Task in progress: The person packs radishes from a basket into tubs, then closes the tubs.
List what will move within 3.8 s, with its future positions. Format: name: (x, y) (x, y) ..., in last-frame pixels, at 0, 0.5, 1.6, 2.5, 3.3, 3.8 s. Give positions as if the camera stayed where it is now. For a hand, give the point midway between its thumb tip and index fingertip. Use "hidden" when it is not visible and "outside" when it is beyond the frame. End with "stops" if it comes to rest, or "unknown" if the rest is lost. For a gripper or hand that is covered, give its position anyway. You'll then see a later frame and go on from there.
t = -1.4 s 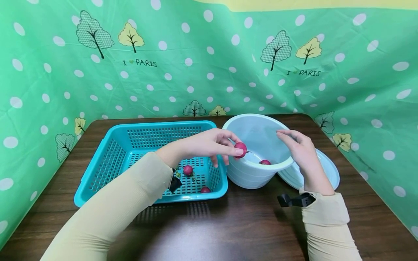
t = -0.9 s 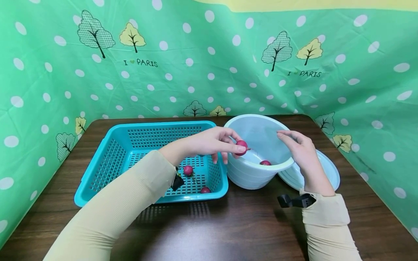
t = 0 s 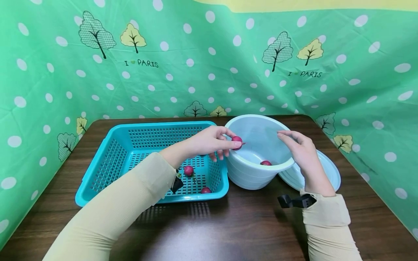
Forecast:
left hand: (246, 143) (245, 147) (232, 158) (218, 175) (213, 180) (212, 179)

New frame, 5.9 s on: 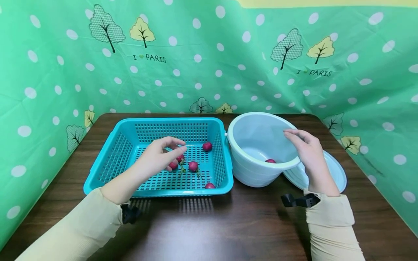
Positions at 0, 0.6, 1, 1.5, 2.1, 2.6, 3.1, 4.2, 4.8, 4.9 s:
red radish: (173, 165) (173, 165) (173, 165) (173, 166) (172, 168) (175, 172) (181, 165) (204, 153) (222, 152) (224, 150)
left hand: (192, 147) (189, 152) (184, 158) (179, 163) (181, 172) (183, 173) (190, 165) (214, 151) (230, 148) (232, 147)

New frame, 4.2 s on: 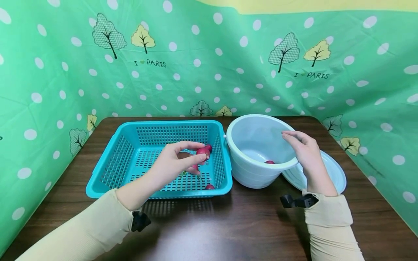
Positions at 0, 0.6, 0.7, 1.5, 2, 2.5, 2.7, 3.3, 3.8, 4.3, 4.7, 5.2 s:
red radish: (202, 154) (219, 152) (221, 151) (234, 151) (236, 153) (240, 149) (244, 147) (258, 142) (259, 154) hidden hidden hidden
left hand: (212, 152) (227, 149) (229, 147) (241, 146) (244, 148) (249, 144) (252, 142) (266, 138) (268, 138) (269, 139) (275, 134) (256, 118)

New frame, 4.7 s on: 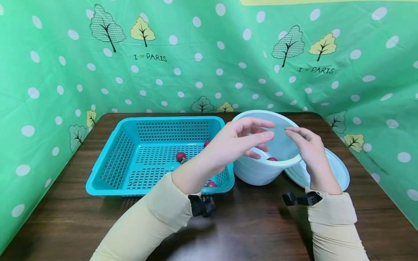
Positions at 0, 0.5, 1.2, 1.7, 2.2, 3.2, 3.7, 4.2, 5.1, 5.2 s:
red radish: (207, 145) (207, 145) (207, 145) (207, 145) (207, 145) (210, 145) (210, 145) (210, 146) (212, 134) (213, 134)
left hand: (280, 131) (261, 115) (234, 126) (221, 136) (219, 140) (219, 146) (218, 147) (217, 148) (219, 136) (219, 135)

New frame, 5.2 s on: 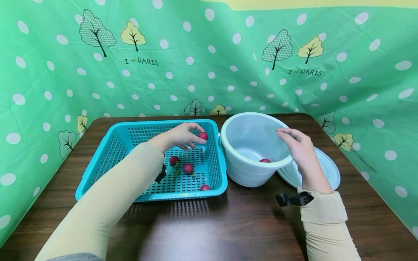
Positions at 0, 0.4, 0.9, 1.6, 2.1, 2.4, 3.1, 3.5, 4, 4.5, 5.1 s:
red radish: (203, 136) (204, 136) (210, 139) (214, 145) (211, 151) (209, 154) (207, 159) (206, 163) (207, 167) stops
left hand: (212, 138) (213, 137) (220, 139) (223, 146) (219, 152) (217, 155) (216, 162) (215, 165) (215, 169) stops

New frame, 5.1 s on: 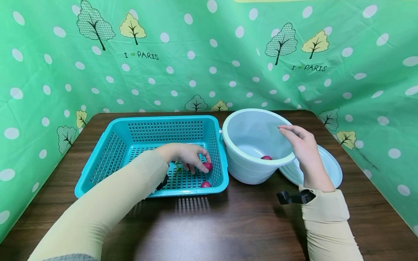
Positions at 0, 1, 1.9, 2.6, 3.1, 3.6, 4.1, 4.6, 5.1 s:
red radish: (207, 167) (205, 177) (206, 176) (207, 167) (206, 157) (214, 142) (231, 130) (243, 127) (252, 129)
left hand: (216, 169) (213, 173) (212, 180) (213, 170) (214, 158) (221, 144) (238, 131) (251, 127) (261, 130)

